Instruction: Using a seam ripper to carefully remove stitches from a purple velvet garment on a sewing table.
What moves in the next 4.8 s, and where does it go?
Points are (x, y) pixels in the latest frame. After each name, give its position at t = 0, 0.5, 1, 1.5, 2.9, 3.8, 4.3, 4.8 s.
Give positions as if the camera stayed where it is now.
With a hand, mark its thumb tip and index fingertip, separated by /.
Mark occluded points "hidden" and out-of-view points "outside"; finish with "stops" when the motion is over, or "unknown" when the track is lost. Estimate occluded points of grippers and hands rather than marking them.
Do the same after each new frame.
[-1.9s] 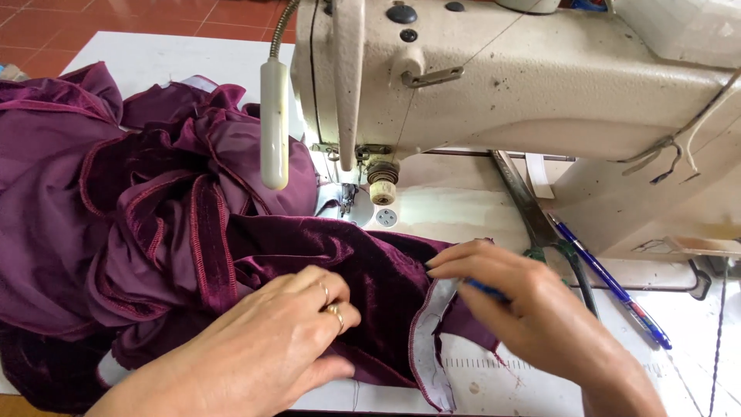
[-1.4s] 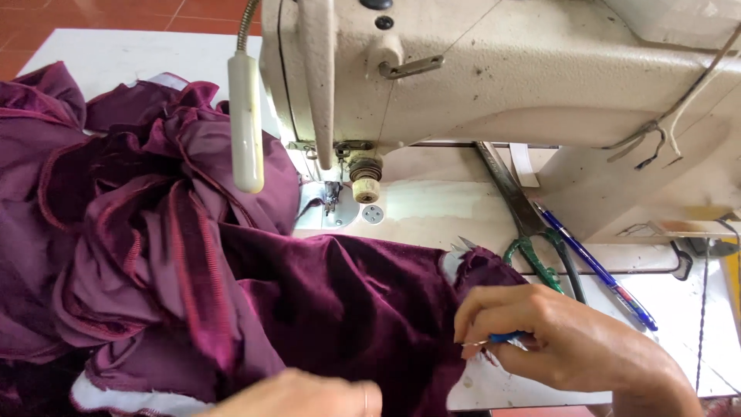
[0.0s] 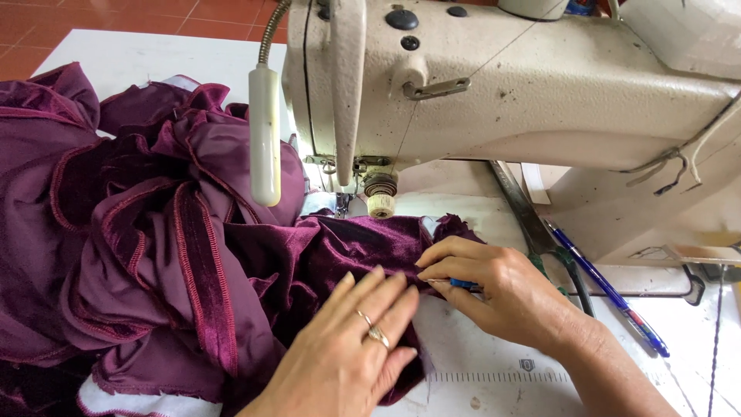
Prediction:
purple velvet garment: (203, 249) (199, 242) (201, 247) (207, 249) (201, 246) (197, 246) (198, 233) (199, 231)
blue seam ripper: (461, 284) (473, 283) (475, 281) (478, 281) (473, 280) (470, 279) (485, 259) (487, 255)
left hand: (416, 353)/(418, 298) (425, 385)/(411, 286) (400, 346)/(410, 285) (391, 340)/(408, 287) (403, 350)/(410, 284) (424, 377)/(410, 283) (406, 352)/(409, 281) (394, 340)/(410, 281)
right hand: (436, 289)/(418, 284) (438, 289)/(428, 284) (446, 281)/(435, 280) (450, 284)/(434, 282) (443, 278)/(432, 278) (443, 277)/(433, 278) (463, 249)/(434, 226) (462, 244)/(445, 236)

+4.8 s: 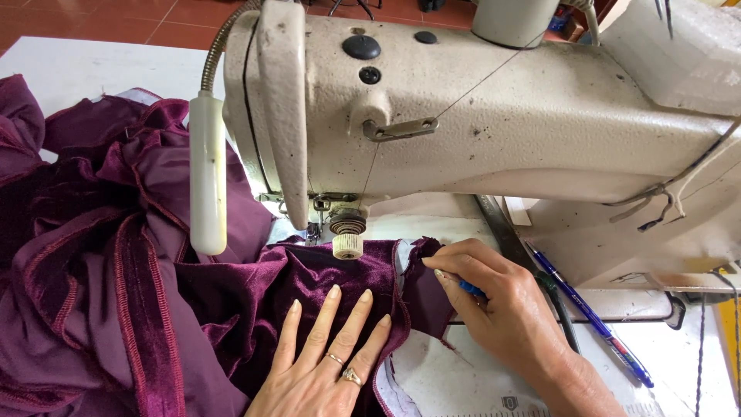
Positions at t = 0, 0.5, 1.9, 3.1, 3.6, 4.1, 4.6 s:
left hand: (371, 381)/(387, 317) outside/(388, 317) outside/(386, 320) stops
right hand: (442, 276)/(424, 267) (434, 283)/(422, 275) stops

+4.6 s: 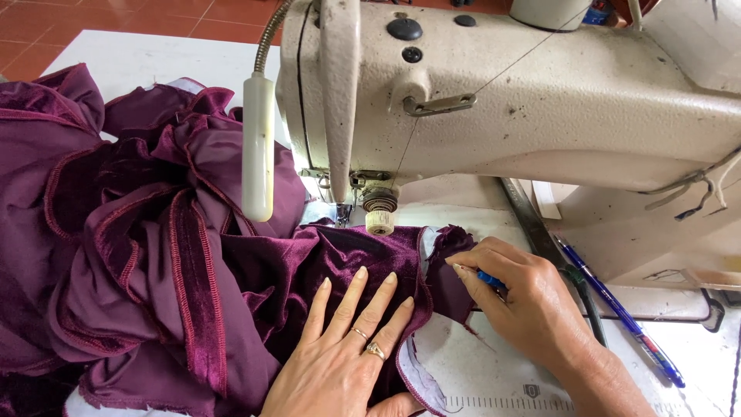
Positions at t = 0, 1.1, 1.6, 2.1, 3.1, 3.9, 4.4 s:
purple velvet garment: (191, 247) (192, 247) (194, 246) (205, 233) stops
blue seam ripper: (487, 279) (478, 287) (458, 301) (468, 281) hidden (443, 298) (442, 297)
left hand: (421, 401)/(412, 301) (405, 377)/(388, 342) (384, 347)/(397, 344) (368, 264)/(384, 253) (383, 262)/(387, 259) (376, 256)/(385, 262) (377, 256)/(386, 262)
right hand: (460, 271)/(449, 264) (452, 282)/(435, 275) (444, 302)/(413, 280) (433, 279)/(430, 283) (431, 269)/(409, 258) (409, 280)/(395, 252) (409, 280)/(393, 252)

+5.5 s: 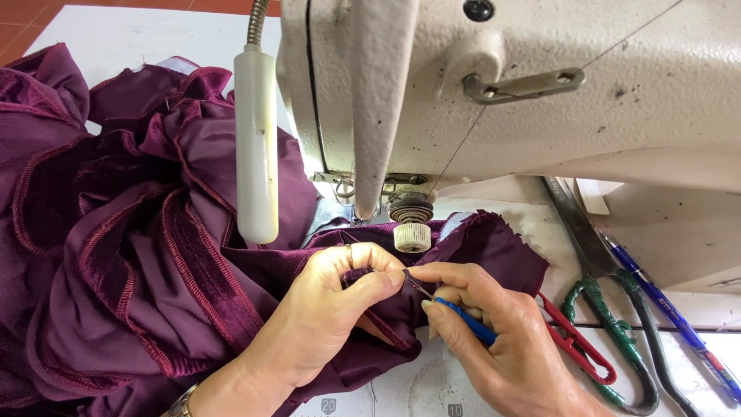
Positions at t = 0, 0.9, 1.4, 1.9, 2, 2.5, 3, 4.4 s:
blue seam ripper: (462, 319) hidden hidden (472, 324) (472, 324) (472, 323) (466, 326) (478, 321)
left hand: (400, 272)/(398, 292) (428, 291)/(424, 293) (413, 268)/(408, 271) (396, 257)/(413, 271) (396, 258)/(412, 272) (399, 262)/(412, 277) (400, 274)/(405, 292) (400, 259)/(415, 268)
right hand: (431, 308)/(412, 272) (442, 283)/(416, 279) (471, 283)/(438, 258) (439, 294)/(419, 263) (438, 294)/(418, 263) (435, 293)/(417, 265) (428, 298)/(415, 268) (438, 293)/(418, 261)

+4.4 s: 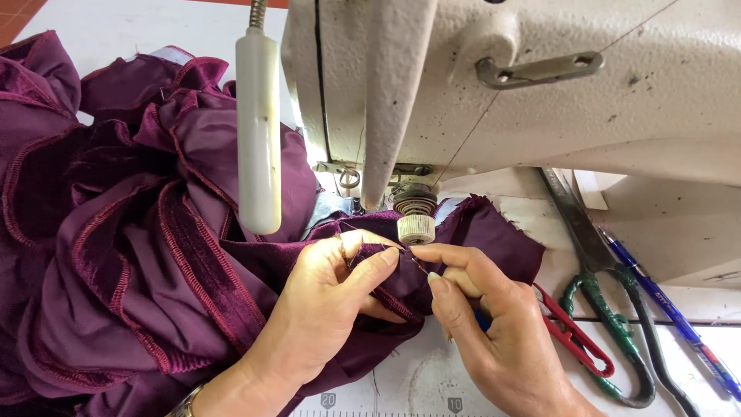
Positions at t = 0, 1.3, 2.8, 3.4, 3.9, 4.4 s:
blue seam ripper: (476, 313) (476, 314) (477, 313) (475, 311) (508, 283) (542, 254)
left hand: (398, 251)/(413, 261) (399, 255)/(406, 264) (404, 259)/(421, 261) (422, 276)/(423, 272) (412, 268)/(412, 268) (412, 276)/(415, 278)
right hand: (437, 285)/(417, 253) (435, 286)/(412, 254) (437, 284)/(417, 258) (441, 282)/(422, 259) (482, 253)/(461, 238) (491, 245)/(490, 252)

